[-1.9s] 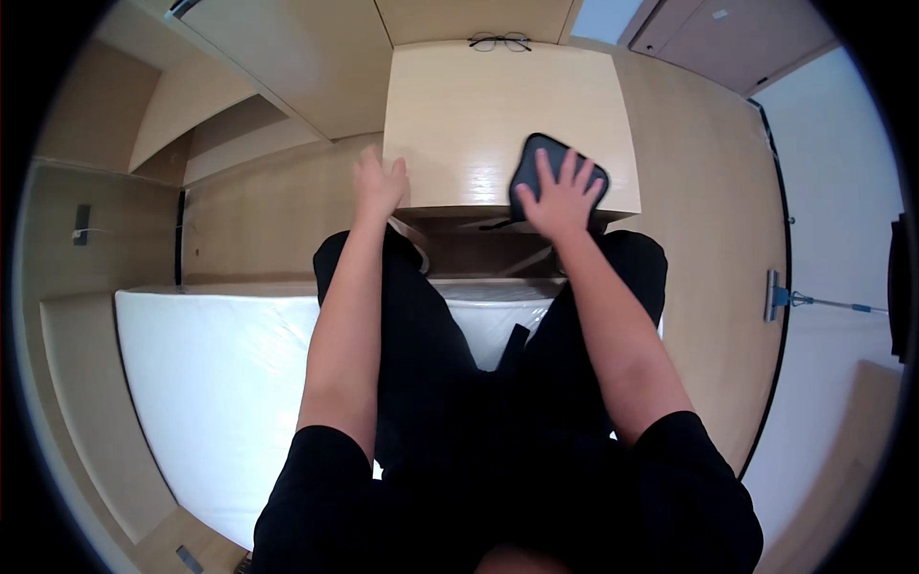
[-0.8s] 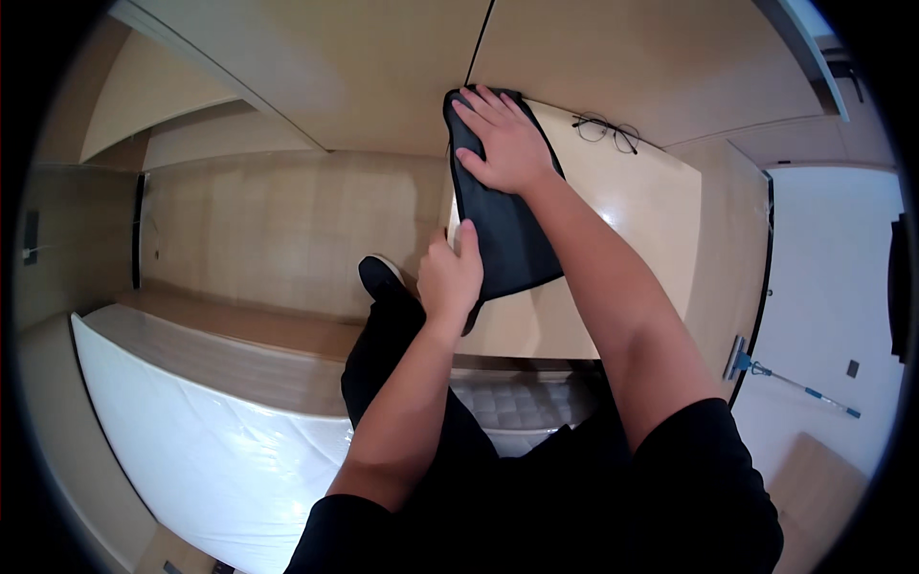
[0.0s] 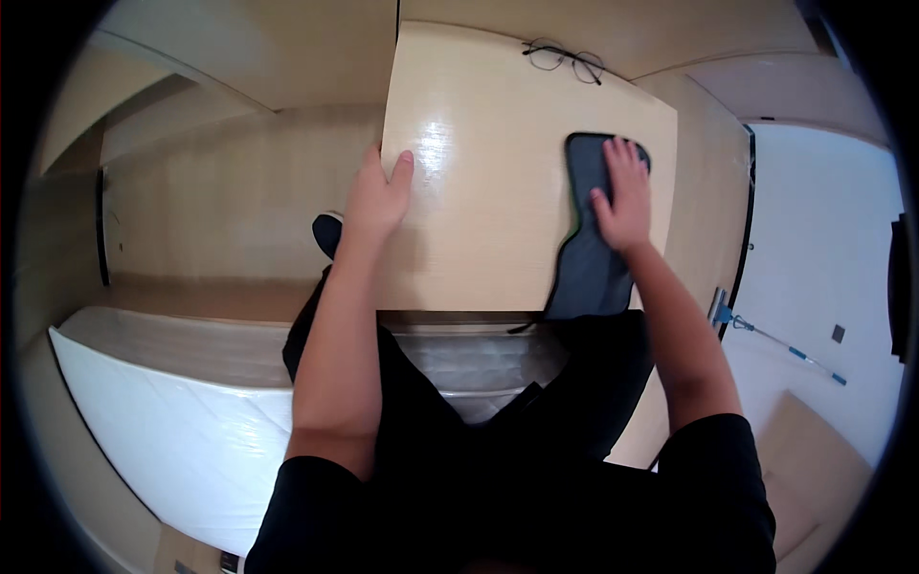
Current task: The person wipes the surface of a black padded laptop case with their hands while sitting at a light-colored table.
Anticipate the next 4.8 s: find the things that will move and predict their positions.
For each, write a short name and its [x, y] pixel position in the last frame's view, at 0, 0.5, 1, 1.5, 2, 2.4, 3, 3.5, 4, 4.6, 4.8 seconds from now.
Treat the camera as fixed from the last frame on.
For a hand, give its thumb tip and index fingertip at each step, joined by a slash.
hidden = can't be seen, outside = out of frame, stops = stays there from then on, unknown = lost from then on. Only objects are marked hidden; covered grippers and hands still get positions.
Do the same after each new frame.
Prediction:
dark gray cleaning cloth: [599, 227] [641, 172] [628, 227] [567, 242] [483, 161] [461, 137] [612, 221] [646, 175] [637, 171] [529, 166] [477, 120]
left hand: [406, 152]/[387, 146] [392, 151]/[386, 154] [399, 140]/[392, 145] [401, 131]/[390, 138] [400, 135]/[387, 142] [399, 135]/[394, 144] [377, 131]/[375, 137] [368, 141]/[372, 148] [373, 139]/[377, 147] [393, 131]/[389, 143] [405, 134]/[391, 147]
right hand: [593, 191]/[609, 143] [644, 123]/[649, 89] [622, 205]/[646, 167] [547, 228]/[576, 180] [438, 106]/[450, 55] [438, 66]/[444, 47] [632, 193]/[636, 194] [662, 118]/[663, 125] [651, 145]/[653, 155] [524, 131]/[534, 130] [468, 81]/[480, 79]

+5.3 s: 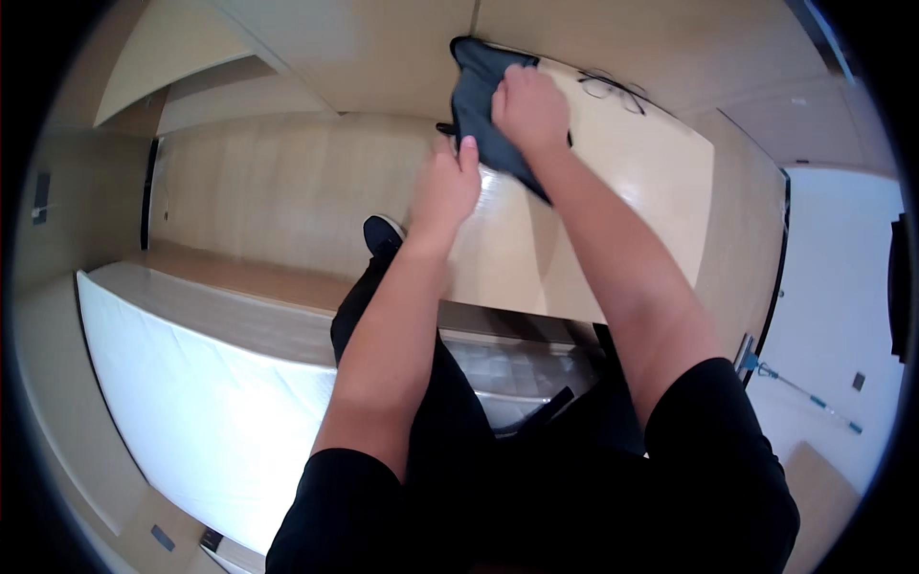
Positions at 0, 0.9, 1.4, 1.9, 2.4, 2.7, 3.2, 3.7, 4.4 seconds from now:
dark gray cleaning cloth: [503, 121] [524, 246] [479, 111] [471, 112] [470, 234] [535, 245] [648, 169] [664, 179] [594, 281]
left hand: [471, 142]/[452, 146] [557, 277]/[561, 230] [500, 63]/[453, 49] [495, 74]/[457, 48] [490, 243]/[480, 198] [558, 274]/[578, 234] [684, 185]/[698, 154] [692, 200]/[700, 163] [546, 349]/[577, 318]
right hand: [502, 85]/[512, 85] [668, 260]/[695, 247] [669, 267]/[696, 262] [663, 264]/[691, 258] [667, 250]/[691, 249] [665, 251]/[688, 251] [658, 262]/[690, 258] [659, 260]/[688, 256] [555, 291]/[587, 258]

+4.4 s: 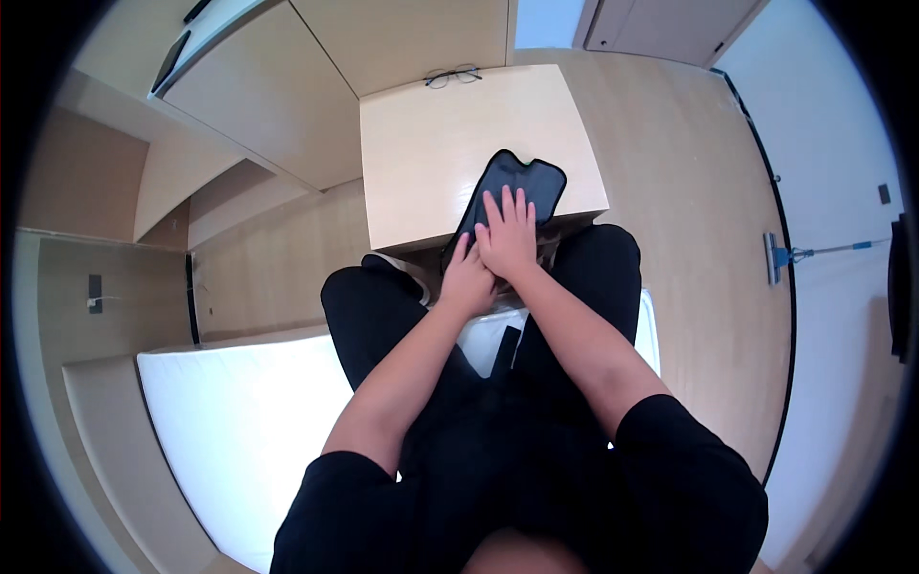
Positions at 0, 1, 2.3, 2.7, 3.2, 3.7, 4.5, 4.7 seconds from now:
dark gray cleaning cloth: [505, 207] [537, 114] [469, 163] [396, 146] [549, 168] [501, 198] [407, 134] [417, 136]
left hand: [501, 282]/[510, 242] [385, 219]/[370, 222] [393, 210]/[379, 219] [394, 212]/[378, 219] [390, 205]/[376, 218] [385, 202]/[373, 212] [392, 212]/[383, 222] [391, 210]/[383, 221]
right hand: [479, 228]/[489, 192] [518, 78]/[537, 68] [430, 165]/[442, 126] [359, 150]/[372, 113] [521, 166]/[534, 129] [472, 235]/[465, 190] [367, 128]/[367, 111] [391, 125]/[398, 113]

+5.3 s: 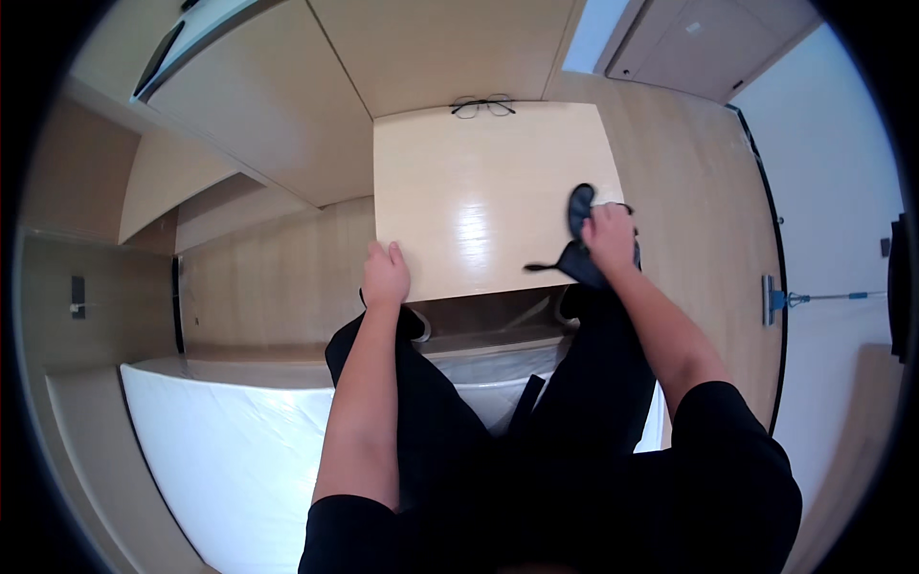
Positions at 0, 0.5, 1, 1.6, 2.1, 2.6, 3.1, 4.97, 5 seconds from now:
dark gray cleaning cloth: [595, 241] [569, 183] [578, 148] [448, 267] [449, 261] [406, 161] [421, 185] [401, 289] [401, 291]
left hand: [393, 243]/[382, 254] [390, 255]/[380, 265] [399, 256]/[389, 264] [392, 245]/[381, 246] [473, 245]/[456, 239] [410, 118]/[396, 124] [438, 158]/[425, 165] [383, 261]/[377, 281] [383, 264]/[376, 283]
right hand: [587, 223]/[595, 218] [557, 138]/[566, 137] [572, 108]/[581, 109] [422, 258]/[428, 252] [601, 223]/[624, 207] [596, 232]/[626, 215] [597, 226]/[626, 210] [599, 217]/[626, 205] [599, 218]/[625, 206]

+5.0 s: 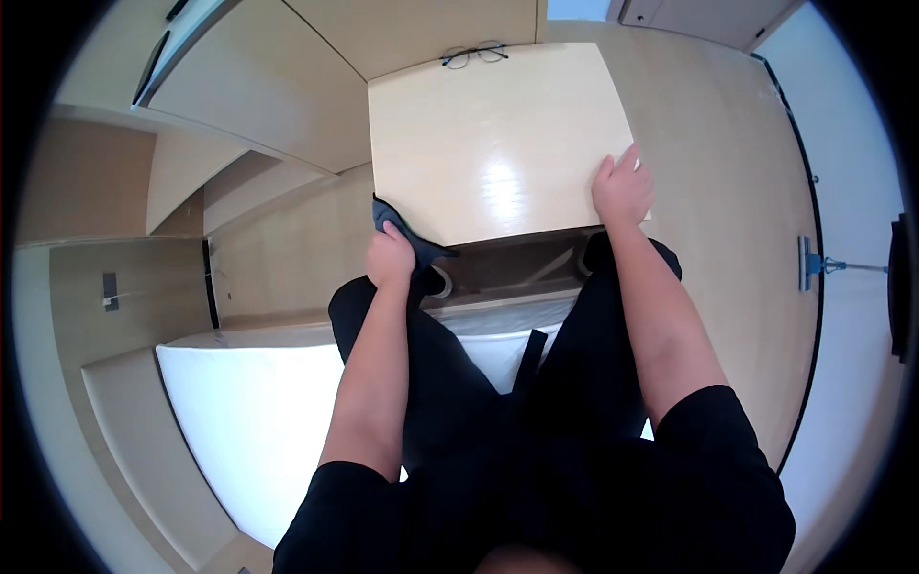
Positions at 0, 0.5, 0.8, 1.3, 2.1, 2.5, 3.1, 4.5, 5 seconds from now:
dark gray cleaning cloth: [406, 245] [395, 173] [384, 128] [404, 165] [545, 130] [581, 122] [413, 181] [569, 197] [422, 203]
left hand: [386, 220]/[383, 240] [366, 128]/[367, 149] [358, 87]/[356, 104] [425, 156]/[396, 131] [587, 122]/[581, 83] [625, 119]/[618, 86] [433, 178]/[412, 145] [595, 211]/[603, 173] [437, 206]/[419, 173]
right hand: [608, 161]/[637, 148] [611, 171]/[641, 155] [606, 176]/[638, 158] [596, 166]/[628, 149] [599, 171]/[632, 153] [604, 172]/[636, 154] [612, 162]/[641, 151] [615, 151]/[614, 158] [569, 222]/[569, 222]

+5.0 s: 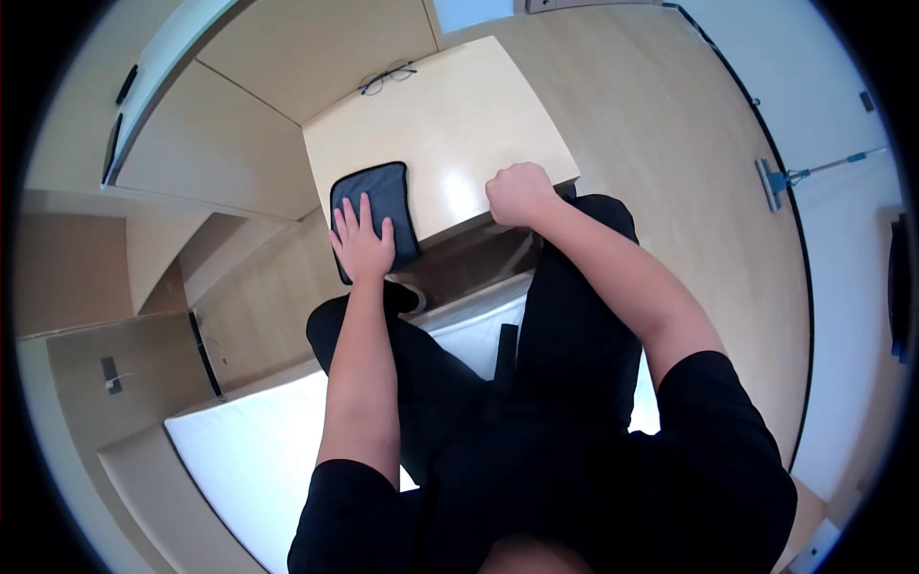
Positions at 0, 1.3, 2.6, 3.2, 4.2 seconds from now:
dark gray cleaning cloth: [373, 221] [348, 196] [344, 156] [369, 241] [334, 167]
left hand: [387, 221]/[364, 194] [356, 182]/[336, 161] [312, 122]/[296, 145] [360, 215]/[323, 219] [305, 128]/[303, 142]
right hand: [506, 200]/[507, 201] [545, 66]/[529, 80] [557, 146]/[566, 167] [557, 134]/[566, 153] [561, 147]/[570, 166]

